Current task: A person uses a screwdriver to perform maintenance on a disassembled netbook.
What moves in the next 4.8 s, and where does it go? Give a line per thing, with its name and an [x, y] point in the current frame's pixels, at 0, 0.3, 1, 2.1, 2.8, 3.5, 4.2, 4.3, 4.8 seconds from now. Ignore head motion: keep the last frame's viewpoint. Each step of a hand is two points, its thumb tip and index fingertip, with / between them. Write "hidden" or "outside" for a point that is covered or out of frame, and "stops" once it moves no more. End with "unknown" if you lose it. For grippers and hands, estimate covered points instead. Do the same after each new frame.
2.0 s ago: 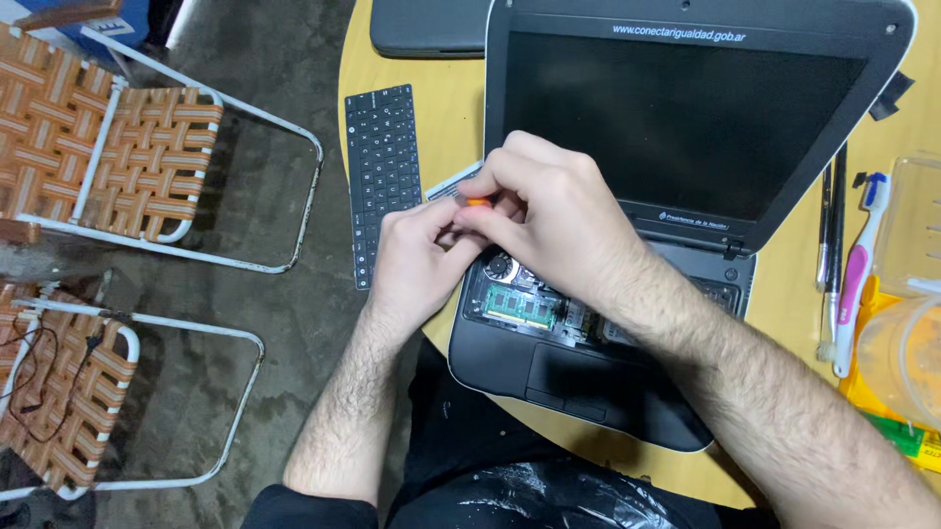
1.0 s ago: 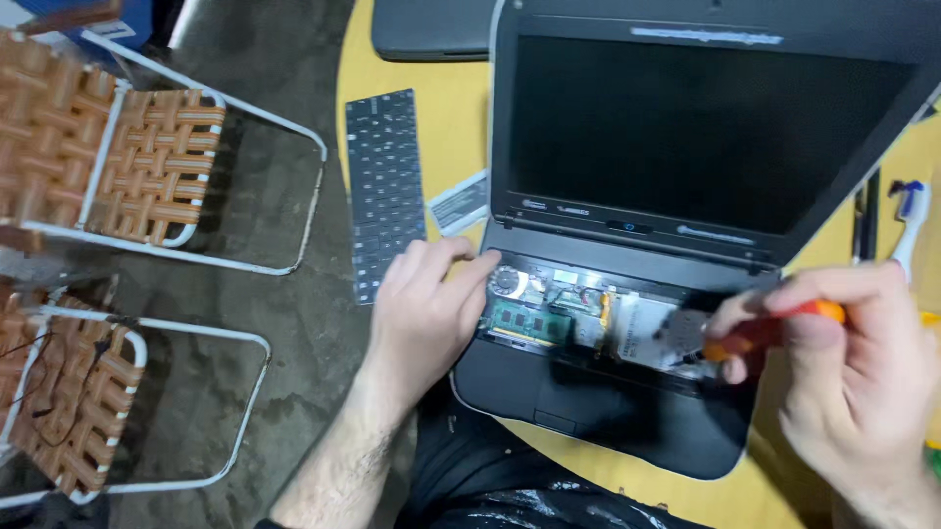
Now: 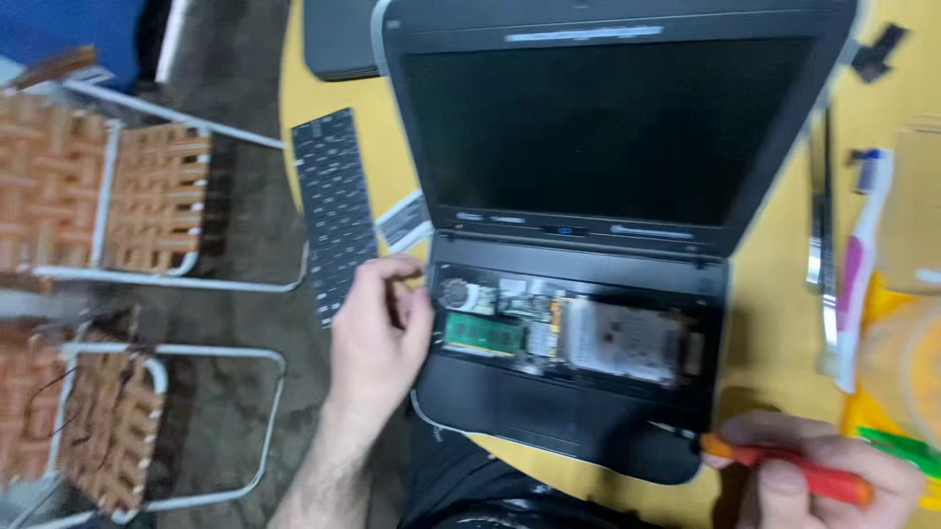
red and orange screwdriver: [772, 461] [764, 449] [587, 342] [418, 243] [379, 266] [395, 255] [402, 252] stops
left hand: [417, 293]/[413, 273] [417, 292]/[416, 265] [418, 289]/[419, 260] [430, 263]/[430, 254] [423, 265]/[417, 199] [435, 257]/[423, 223] [442, 261]/[421, 191] [428, 259]/[413, 197] [441, 257]/[420, 201]
right hand: [777, 468]/[823, 460] [754, 431]/[744, 432] [579, 358]/[593, 306] [400, 255]/[387, 239] [372, 277]/[353, 258] [369, 270]/[368, 261] [397, 253]/[367, 252] [395, 254]/[354, 239] [382, 256]/[357, 243]

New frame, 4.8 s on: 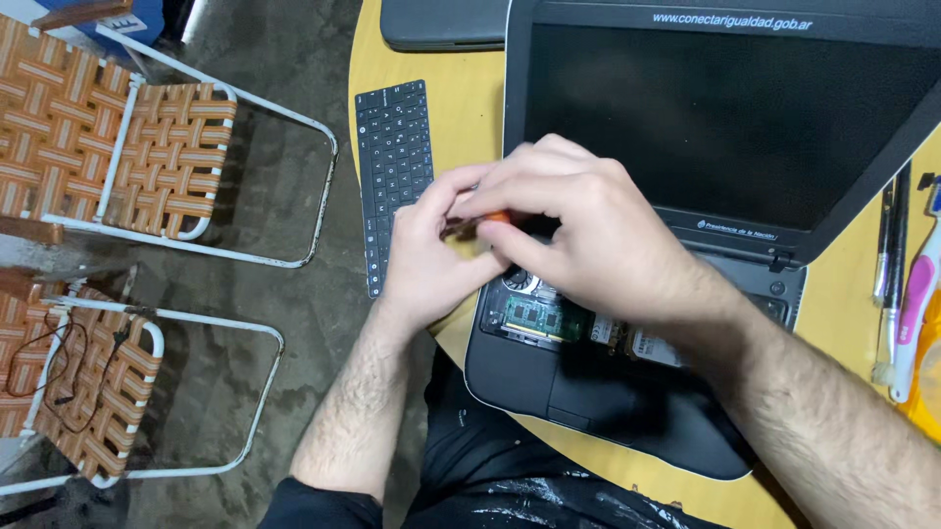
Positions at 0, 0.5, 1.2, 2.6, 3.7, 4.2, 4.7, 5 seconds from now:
red and orange screwdriver: [496, 219] [489, 223] [497, 216] [691, 262] [686, 300] [575, 224] [534, 197] [532, 198]
open disassembled netbook: [662, 235] [662, 235] [662, 235] [653, 230] [680, 264] [627, 239] [648, 236] [655, 236]
left hand: [515, 238]/[503, 180] [528, 241]/[497, 185] [501, 239]/[488, 196] [476, 273]/[482, 267] [534, 334]/[522, 279] [483, 279]/[464, 241] [472, 271]/[482, 238] [476, 265]/[488, 239]
right hand: [477, 226]/[455, 211] [462, 259]/[458, 212] [465, 235]/[463, 205] [696, 248]/[692, 232] [721, 289]/[716, 274] [552, 224]/[568, 205] [497, 210]/[520, 187] [492, 219]/[516, 196]

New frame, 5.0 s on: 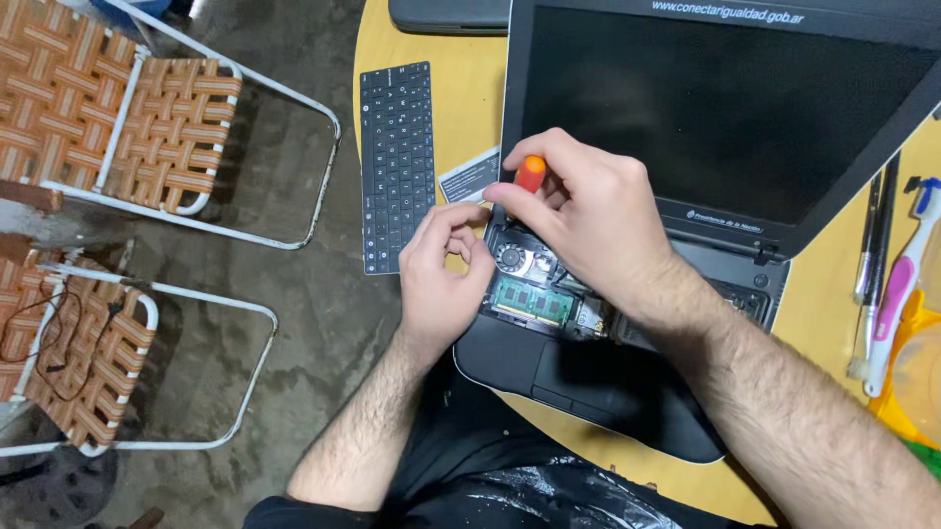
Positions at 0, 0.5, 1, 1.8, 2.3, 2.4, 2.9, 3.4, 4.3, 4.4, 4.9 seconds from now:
red and orange screwdriver: [529, 176] [518, 189] [517, 189] [522, 184] [520, 183] [518, 185] [514, 189] [490, 199] [516, 175] [516, 176] [522, 169]
left hand: [472, 243]/[485, 217] [484, 241]/[496, 221] [486, 243]/[501, 231] [490, 245]/[497, 234] [491, 242]/[497, 229] [490, 242]/[496, 230] [504, 227]/[495, 226] [495, 227]/[493, 215] [498, 235]/[497, 218] [497, 233]/[498, 222] [494, 239]/[497, 233]
right hand: [489, 195]/[514, 173] [482, 206]/[504, 184] [481, 206]/[506, 187] [483, 200]/[512, 179] [484, 198]/[509, 181] [482, 201]/[507, 181] [479, 202]/[502, 183] [475, 203]/[466, 186] [507, 159]/[505, 133] [515, 150]/[509, 127] [524, 138]/[517, 117]

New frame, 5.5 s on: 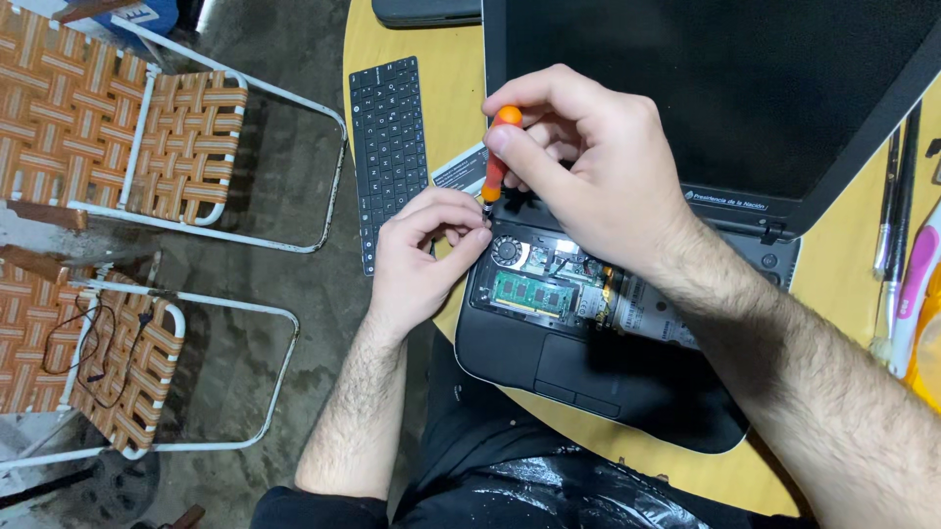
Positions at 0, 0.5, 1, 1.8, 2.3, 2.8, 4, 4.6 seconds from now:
red and orange screwdriver: [497, 162] [494, 163] [478, 172] [475, 181] [473, 187] [468, 191] [482, 194] [463, 204]
left hand: [486, 229]/[487, 231] [491, 228]/[489, 229] [491, 220]/[483, 219] [491, 229]/[482, 223] [490, 226]/[483, 214] [490, 214]/[492, 206] [486, 207]/[494, 177] [501, 224]/[478, 192]
right hand: [496, 134]/[490, 111] [480, 155]/[485, 135] [463, 209]/[464, 154] [461, 211]/[468, 167] [462, 215]/[472, 178] [471, 190]/[453, 182] [454, 210]/[456, 181] [446, 218]/[482, 207]

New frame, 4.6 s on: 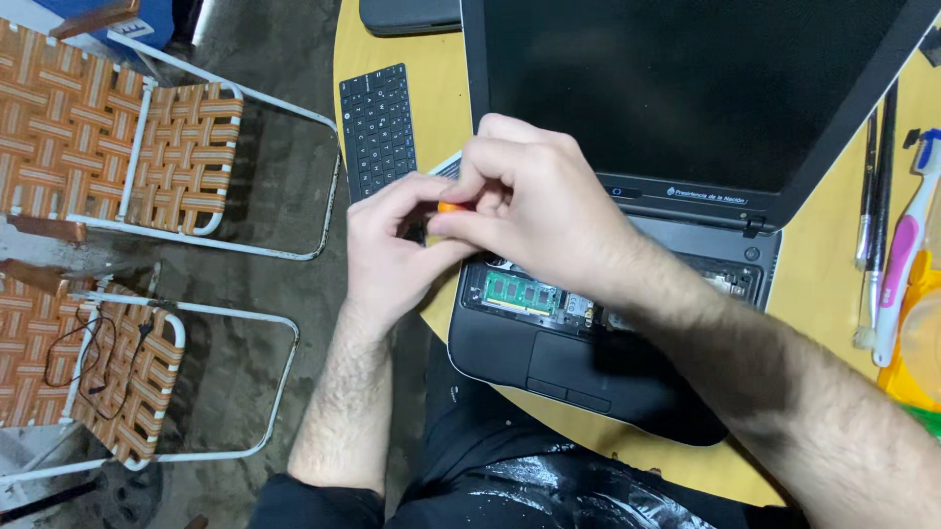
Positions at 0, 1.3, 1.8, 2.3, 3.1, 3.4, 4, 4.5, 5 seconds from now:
left hand: [489, 227]/[466, 196] [454, 222]/[462, 190] [466, 209]/[457, 211] [458, 218]/[462, 200] [468, 217]/[470, 209] [462, 219]/[472, 212] [458, 215]/[469, 208] [465, 219]/[473, 216] [463, 214]/[465, 209]
right hand: [435, 223]/[469, 211] [434, 227]/[422, 196] [432, 207]/[440, 185] [439, 209]/[423, 200] [442, 212]/[443, 189] [441, 207]/[437, 189] [440, 217]/[426, 192] [441, 209]/[442, 191] [447, 207]/[439, 181]

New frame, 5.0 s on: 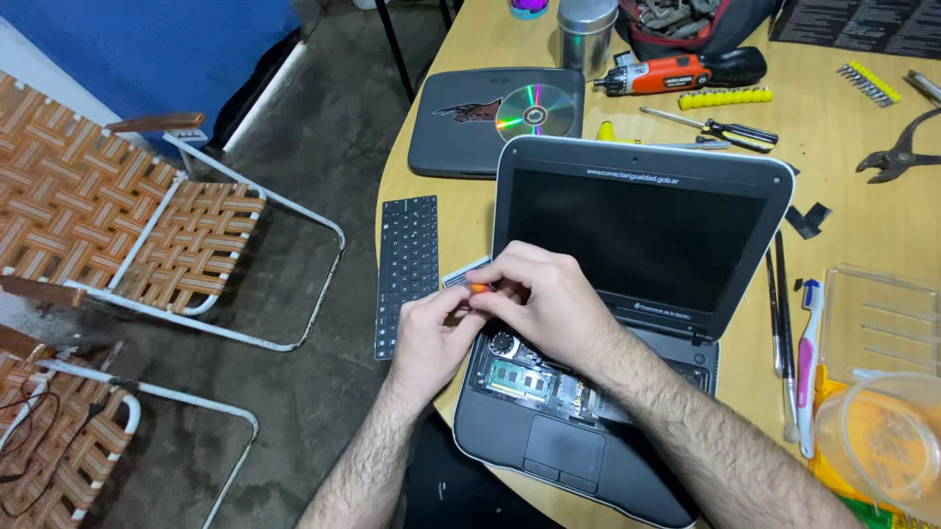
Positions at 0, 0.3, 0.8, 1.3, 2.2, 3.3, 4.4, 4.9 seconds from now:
red and orange screwdriver: [479, 289] [481, 288] [733, 439] outside outside outside outside outside
open disassembled netbook: [606, 312] [606, 312] [607, 316] [645, 353] [641, 349] [635, 357] [640, 359] [668, 350]
left hand: [479, 307]/[483, 303] [486, 318]/[480, 296] [473, 345]/[482, 305] [509, 381]/[525, 353] [533, 411]/[480, 333] [572, 497]/[559, 442] [604, 506]/[590, 464] outside/[701, 507]
right hand: [476, 298]/[472, 278] [471, 301]/[463, 271] [733, 440]/[702, 416] outside/[778, 513] outside/[724, 509] outside outside outside

